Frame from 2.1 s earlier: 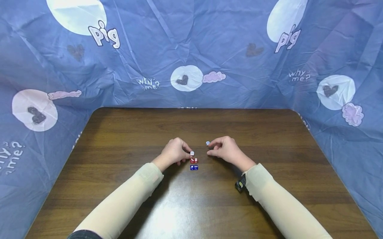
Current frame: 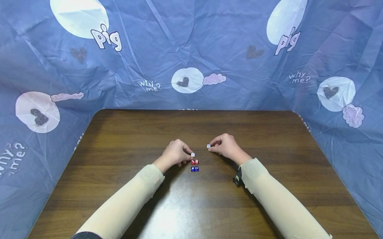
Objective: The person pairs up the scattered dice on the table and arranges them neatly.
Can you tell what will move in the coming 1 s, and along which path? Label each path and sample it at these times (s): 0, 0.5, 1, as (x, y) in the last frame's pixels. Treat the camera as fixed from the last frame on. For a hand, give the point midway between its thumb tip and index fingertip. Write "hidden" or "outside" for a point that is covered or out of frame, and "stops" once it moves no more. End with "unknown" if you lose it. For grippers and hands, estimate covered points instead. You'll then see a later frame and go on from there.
white die: (209, 146) (200, 154) hidden
right hand: (206, 147) (198, 153) unknown

